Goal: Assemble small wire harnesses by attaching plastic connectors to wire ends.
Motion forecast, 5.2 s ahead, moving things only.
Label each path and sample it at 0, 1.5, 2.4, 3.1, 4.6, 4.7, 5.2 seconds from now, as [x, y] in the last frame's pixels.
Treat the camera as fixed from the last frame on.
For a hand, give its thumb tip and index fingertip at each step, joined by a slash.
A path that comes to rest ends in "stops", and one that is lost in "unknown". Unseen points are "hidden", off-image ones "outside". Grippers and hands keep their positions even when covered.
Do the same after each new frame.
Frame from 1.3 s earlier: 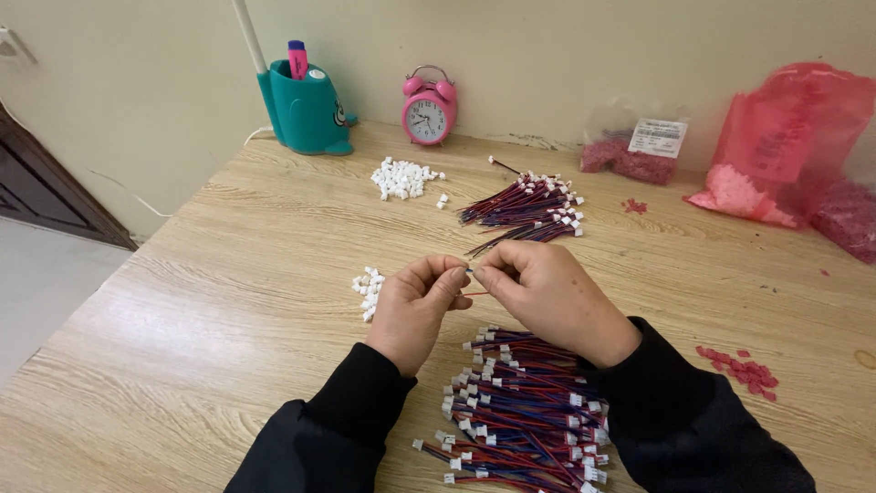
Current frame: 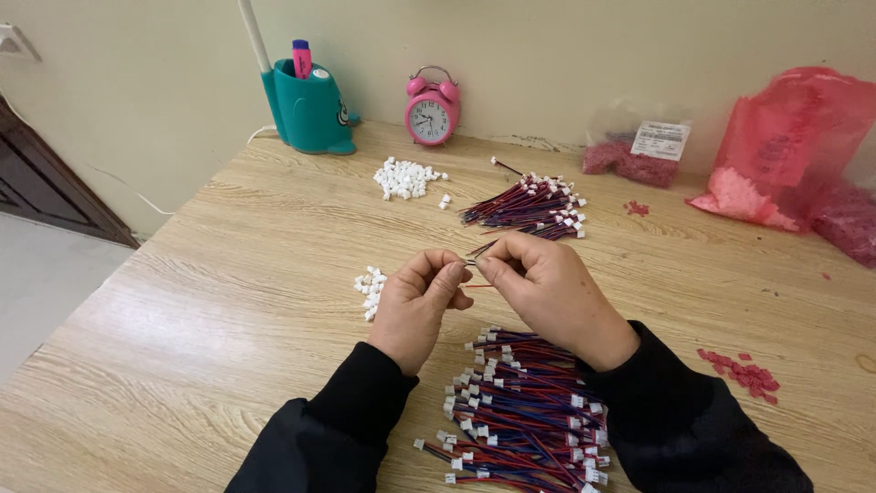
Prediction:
red, blue and black wire harness: [474, 268] [471, 277] [479, 279] [481, 285] [478, 288] [477, 289] [474, 278]
small white plastic connector: [463, 264] [452, 270] [462, 276] [467, 283] [470, 285] [470, 286] [460, 275]
left hand: [457, 264]/[462, 264] [445, 263]/[457, 255] [455, 273]/[465, 255] [461, 280]/[467, 259] [464, 282]/[470, 273] [464, 283]/[470, 274] [455, 272]/[461, 263]
right hand: [483, 261]/[482, 274] [481, 278]/[482, 286] [485, 279]/[485, 288] [487, 287]/[493, 297] [480, 287]/[485, 294] [481, 285]/[485, 294] [480, 274]/[472, 272]

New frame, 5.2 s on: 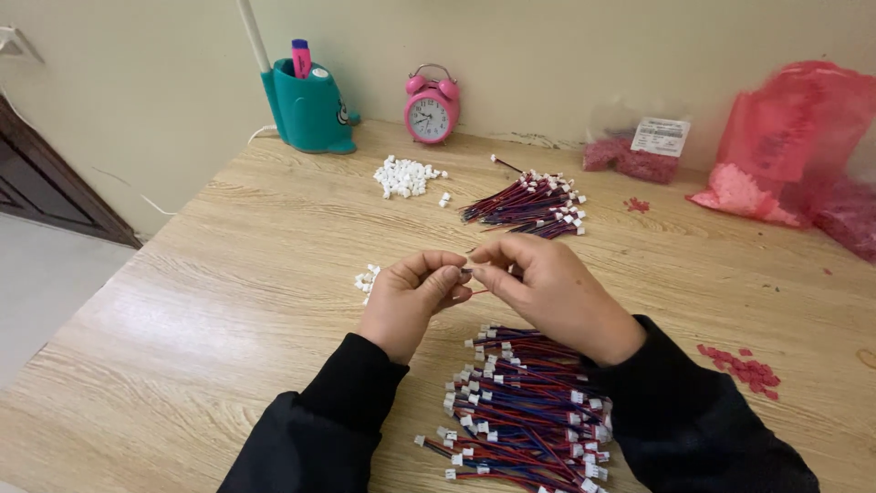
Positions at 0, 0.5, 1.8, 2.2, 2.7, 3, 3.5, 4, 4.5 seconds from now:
red, blue and black wire harness: [474, 275] [472, 275] [472, 274] [468, 277] [471, 277] [521, 292] [534, 321] hidden hidden
left hand: [454, 269]/[461, 260] [452, 269]/[461, 263] [454, 270]/[462, 263] [452, 271]/[460, 264] [459, 273]/[463, 265] [478, 290]/[483, 283] [503, 322]/[496, 307] [446, 315]/[466, 290] [469, 293]/[478, 280]
right hand: [479, 271]/[471, 269] [477, 282]/[482, 288] [479, 280]/[489, 289] [470, 282]/[479, 292] [471, 276]/[477, 287] [531, 267]/[525, 266] [585, 229]/[575, 217] [557, 242]/[565, 234] [554, 231]/[565, 236]

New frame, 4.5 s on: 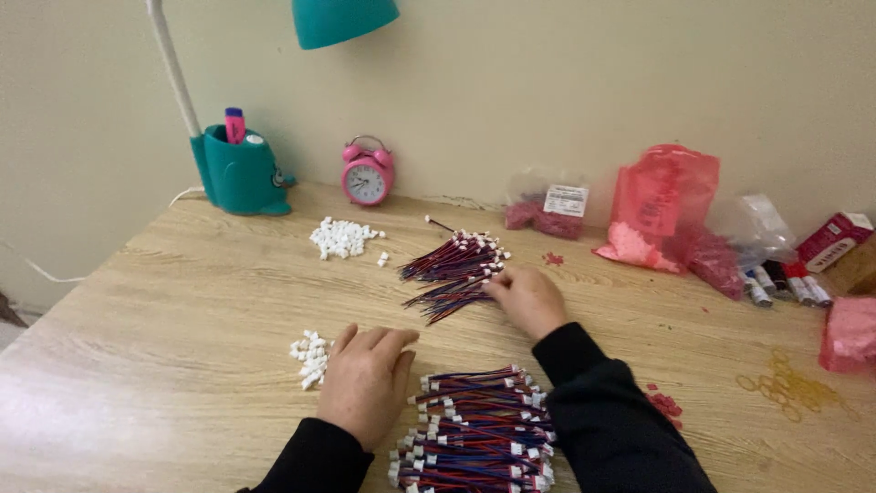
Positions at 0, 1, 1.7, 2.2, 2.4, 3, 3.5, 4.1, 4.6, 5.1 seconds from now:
red, blue and black wire harness: [458, 299] [431, 296] [437, 306] [420, 345] [421, 334] stops
left hand: [409, 353]/[417, 339] [411, 343]/[407, 302] [398, 329]/[404, 331] [414, 350]/[422, 350] [406, 331]/[418, 323] [407, 333]/[410, 332] [404, 334]/[403, 338] [403, 332]/[406, 327] [401, 331]/[408, 333] [353, 364]/[352, 345]
right hand: [485, 287]/[495, 291] [448, 308]/[440, 295] [475, 301]/[470, 278] [419, 344]/[425, 347] [426, 332]/[429, 340] [426, 327]/[424, 338] [421, 329]/[412, 334] [425, 333]/[422, 339] [419, 332]/[419, 337] [427, 332]/[426, 337]

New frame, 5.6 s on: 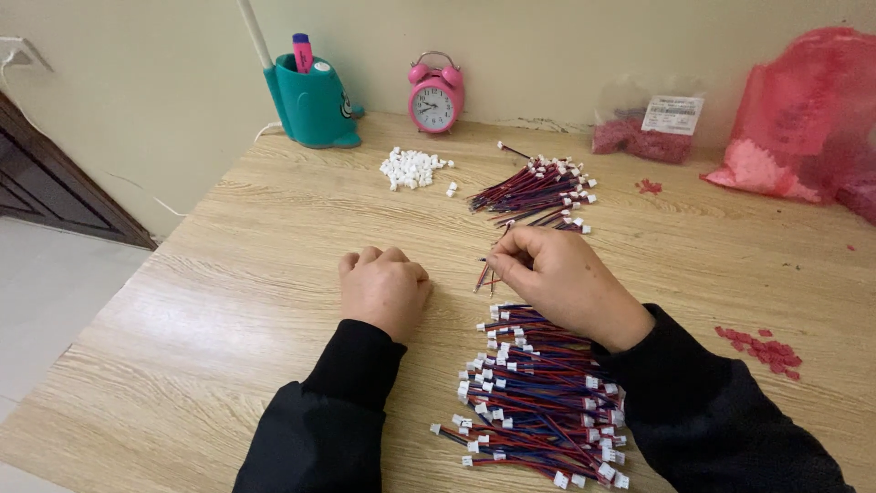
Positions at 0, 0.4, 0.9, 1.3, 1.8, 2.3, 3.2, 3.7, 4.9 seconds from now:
left hand: [422, 283]/[421, 280] [453, 253]/[455, 249] [456, 252]/[468, 247] [457, 253]/[469, 249] [461, 256]/[472, 252] [463, 257]/[474, 253] [465, 260]/[473, 253] [468, 258]/[476, 253] [456, 252]/[459, 243]

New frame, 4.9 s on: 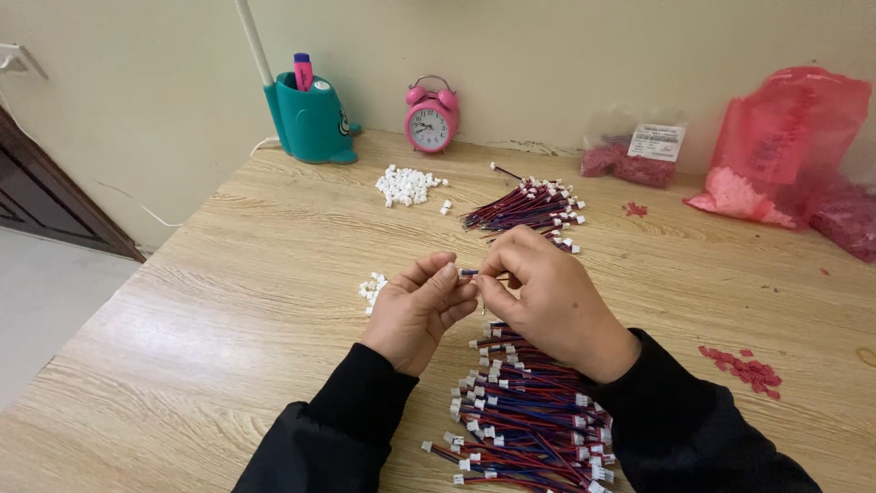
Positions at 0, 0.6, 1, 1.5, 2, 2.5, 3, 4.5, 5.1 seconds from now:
red, blue and black wire harness: [471, 274] [472, 275] [473, 275] [475, 279] [534, 323] hidden hidden hidden hidden
red, blue and black wire harness: hidden hidden hidden hidden [488, 269] [478, 242] [483, 282] stops
left hand: [450, 269]/[453, 261] [452, 270]/[454, 261] [450, 271]/[453, 260] [459, 275]/[460, 265] [491, 324]/[495, 319] [463, 288]/[469, 272] [494, 293]/[488, 266] [470, 281]/[472, 275] [470, 282]/[470, 281]
right hand: [481, 277]/[488, 285] [484, 275]/[494, 286] [484, 275]/[496, 287] [483, 277]/[494, 288] [517, 231]/[507, 234] [509, 233]/[505, 236] [492, 281]/[479, 263] [504, 281]/[504, 290] [501, 273]/[490, 271]

